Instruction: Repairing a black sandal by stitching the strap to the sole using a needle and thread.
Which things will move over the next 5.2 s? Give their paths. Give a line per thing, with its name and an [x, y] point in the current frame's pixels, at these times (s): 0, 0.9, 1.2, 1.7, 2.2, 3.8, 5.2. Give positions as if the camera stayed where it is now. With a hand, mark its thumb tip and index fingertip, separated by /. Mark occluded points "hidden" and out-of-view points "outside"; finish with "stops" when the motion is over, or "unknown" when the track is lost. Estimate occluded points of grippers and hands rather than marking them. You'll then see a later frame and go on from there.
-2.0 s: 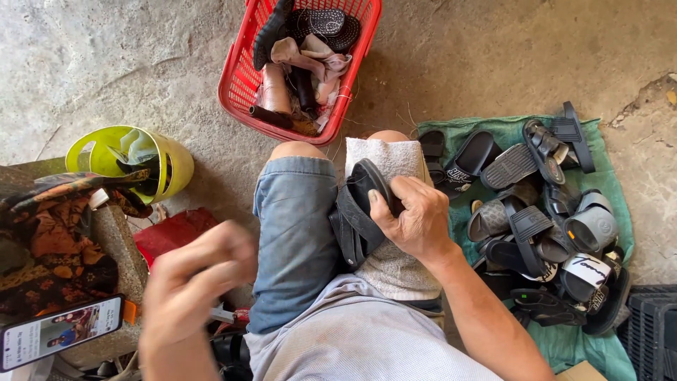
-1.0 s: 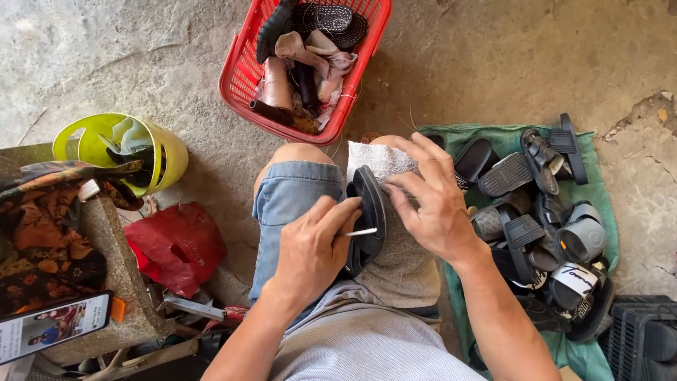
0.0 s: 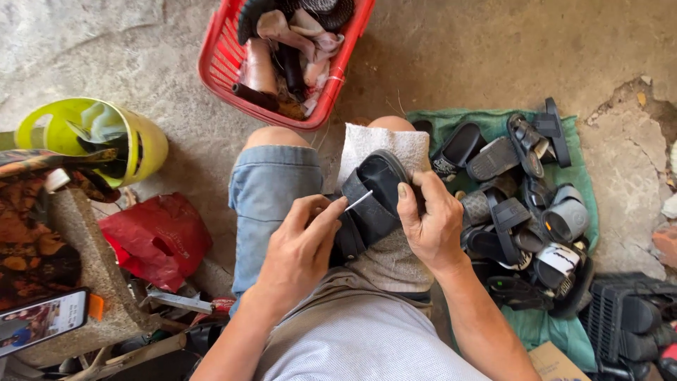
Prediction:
black strap sandal: [368, 206] [364, 183] [361, 184] [353, 179] [337, 193] [347, 219] [270, 180]
stitching awl needle: [353, 205] [368, 170] [364, 167] [356, 167] [311, 169] hidden hidden
left hand: [337, 218]/[351, 194] [339, 203]/[359, 172] [332, 201]/[354, 167] [318, 198]/[354, 161] [300, 180]/[314, 165] [321, 180]/[334, 167] [285, 198]/[257, 150]
right hand: [401, 183]/[405, 193] [396, 170]/[394, 173] [381, 180]/[386, 179] [365, 183]/[374, 171] [428, 172]/[421, 164] [389, 190]/[377, 160] [371, 233]/[373, 235]

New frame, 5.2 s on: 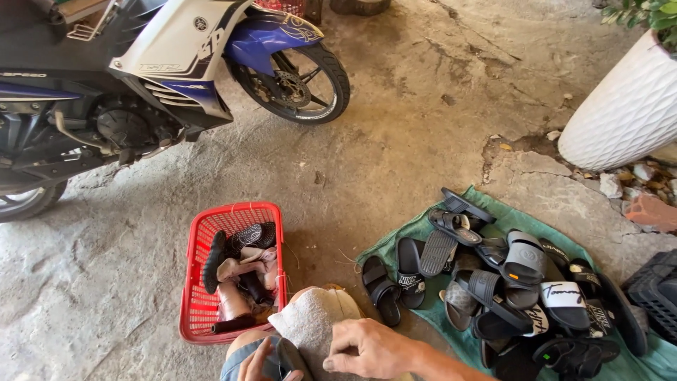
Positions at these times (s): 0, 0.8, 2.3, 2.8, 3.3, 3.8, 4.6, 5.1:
black strap sandal: [286, 362] [332, 340] [339, 330] [329, 340] [330, 332] [322, 331] [344, 320] [328, 312]
stitching awl needle: hidden [319, 323] [328, 327] outside [328, 358] [347, 368] [328, 331] [333, 307]
thin dark thread: hidden hidden hidden outside [346, 320] [387, 284] [345, 302] [317, 314]
left hand: [305, 372]/[267, 343] [330, 327]/[314, 306] [328, 320]/[322, 316] outside [317, 347]/[314, 339] [329, 358]/[336, 316] [325, 340]/[314, 308] [327, 345]/[322, 313]
right hand: [330, 366]/[340, 367] [335, 355]/[332, 297] [343, 329]/[370, 331] [344, 337]/[372, 327] [363, 291]/[379, 303] [437, 229]/[432, 236] [351, 320]/[370, 320] [345, 304]/[358, 312]

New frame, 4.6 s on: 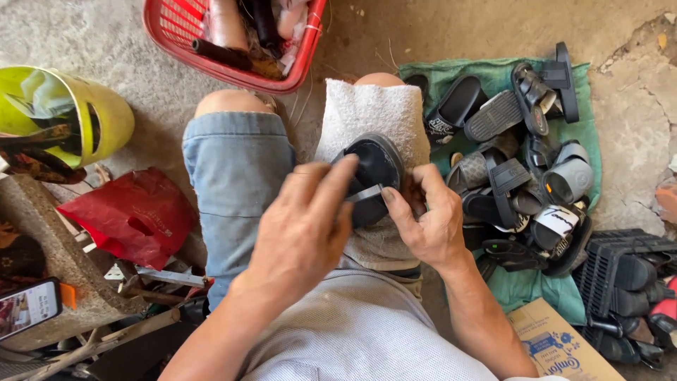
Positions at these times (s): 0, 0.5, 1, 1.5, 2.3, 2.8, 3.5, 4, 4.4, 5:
black strap sandal: [368, 180] [357, 163] [352, 161] [348, 167] [314, 186] [320, 182] [332, 198] [335, 204] [340, 193] [343, 190]
stitching awl needle: [360, 196] [371, 163] [368, 163] [361, 161] [287, 169] [303, 163] [323, 175] [319, 174] [261, 196] [291, 193]
thin dark thread: [372, 154] [331, 152] [331, 152] [331, 152] [395, 174] [379, 156] [355, 172] [319, 177] [297, 181] [345, 171]
left hand: [345, 200]/[356, 156] [335, 200]/[357, 165] [327, 201]/[354, 162] [320, 206]/[357, 159] [272, 177]/[292, 165] [288, 180]/[306, 158] [302, 184]/[324, 171] [330, 180]/[321, 175] [298, 200]/[247, 216] [317, 207]/[279, 202]
right hand: [384, 188]/[401, 197] [386, 166]/[398, 183] [382, 167]/[392, 181] [364, 171]/[379, 172] [531, 151]/[516, 151] [451, 151]/[457, 140] [381, 193]/[376, 177] [392, 179]/[326, 152] [366, 162]/[337, 143] [423, 141]/[405, 132]

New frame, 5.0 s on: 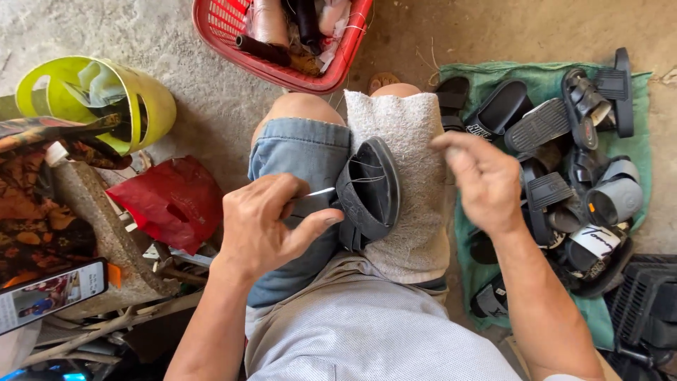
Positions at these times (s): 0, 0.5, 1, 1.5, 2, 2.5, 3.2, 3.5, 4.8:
black strap sandal: [367, 196] [357, 195] [370, 188] [372, 182] [370, 187] [371, 181] [372, 183] [373, 181] [380, 172]
stitching awl needle: [315, 194] [322, 195] [349, 206] [339, 260] [201, 193] [373, 253] [383, 250] [388, 249] [396, 182]
thin dark thread: [370, 176] [359, 172] [362, 169] [370, 188] [292, 171] [441, 178] [422, 170] [427, 182] hidden
left hand: [339, 211]/[303, 201] [323, 192]/[331, 181] [348, 191]/[329, 208] [348, 256]/[340, 254] [196, 196]/[185, 168] [357, 221]/[373, 182] [365, 223]/[383, 180] [371, 218]/[386, 179] [354, 215]/[380, 185]
right hand: [453, 152]/[435, 141] [562, 205]/[545, 239] [368, 230]/[414, 233] [383, 221]/[428, 230] [377, 223]/[426, 227] [458, 166]/[467, 183] [423, 185]/[434, 153] [516, 233]/[527, 254] [410, 186]/[418, 195]

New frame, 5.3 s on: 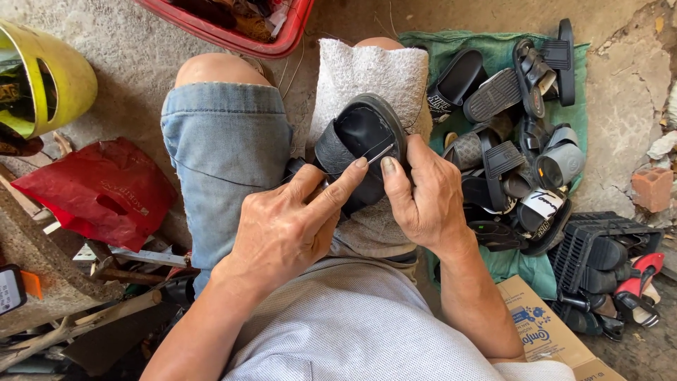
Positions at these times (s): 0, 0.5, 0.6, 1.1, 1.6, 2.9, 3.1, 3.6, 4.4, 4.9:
black strap sandal: [357, 146] [346, 155] [344, 159] [334, 163] [319, 167] [336, 188] [335, 187] [340, 188] [349, 183] [351, 172]
stitching awl needle: [374, 158] [359, 156] [360, 155] [309, 164] [294, 158] [321, 168] [311, 168] [219, 212] [298, 218] [332, 236]
thin dark thread: hidden hidden hidden [444, 138] [444, 138] [333, 155] [319, 157] [279, 191] [335, 171] [346, 173]
left hand: [329, 199]/[360, 161] [309, 197]/[350, 155] [308, 195]/[354, 152] [284, 175]/[313, 151] [288, 164]/[301, 153] [338, 175]/[323, 172] [334, 170]/[299, 189] [257, 214]/[206, 199] [323, 224]/[302, 213] [342, 235]/[347, 238]
right hand: [388, 162]/[396, 170] [369, 159]/[383, 162] [367, 161]/[381, 159] [349, 201]/[366, 163] [482, 138]/[501, 117] [399, 182]/[339, 148] [392, 185]/[336, 155] [379, 186]/[342, 153] [462, 141]/[459, 171] [366, 201]/[391, 198]

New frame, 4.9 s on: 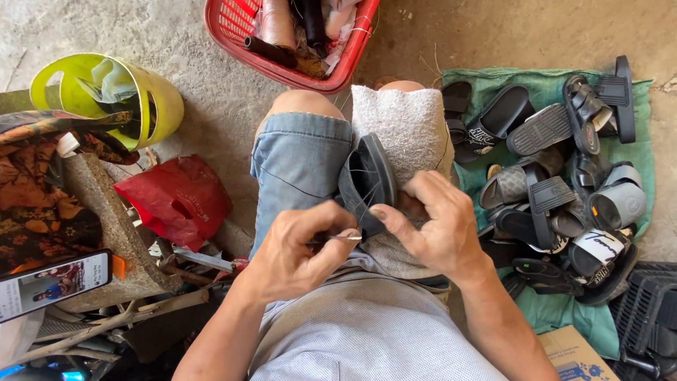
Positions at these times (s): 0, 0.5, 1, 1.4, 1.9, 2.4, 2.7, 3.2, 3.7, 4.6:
black strap sandal: [367, 185] [382, 177] [374, 187] [379, 183] [373, 174] [372, 176] [366, 177] [368, 178] [383, 170] [378, 170]
stitching awl needle: [343, 238] [383, 198] [172, 218] [353, 219] [379, 254] [381, 253] [381, 254] [390, 256] [401, 247] [377, 242]
thin dark thread: [362, 185] [306, 190] [271, 193] [383, 173] [447, 178] [447, 182] hidden hidden hidden hidden
left hand: [351, 238]/[356, 241] [380, 177]/[380, 177] [166, 224]/[160, 218] [342, 197]/[339, 162] [364, 222]/[388, 182] [363, 223]/[387, 182] [364, 222]/[383, 182] [370, 241]/[386, 191] [380, 229]/[393, 188] [360, 228]/[377, 193]
right hand: [376, 211]/[403, 212] [389, 200]/[427, 229] [390, 208]/[431, 224] [397, 212]/[436, 216] [465, 170]/[477, 189] [474, 171]/[482, 173] [417, 192]/[427, 146] [430, 215]/[436, 165] [405, 198]/[435, 203] [383, 200]/[407, 187]

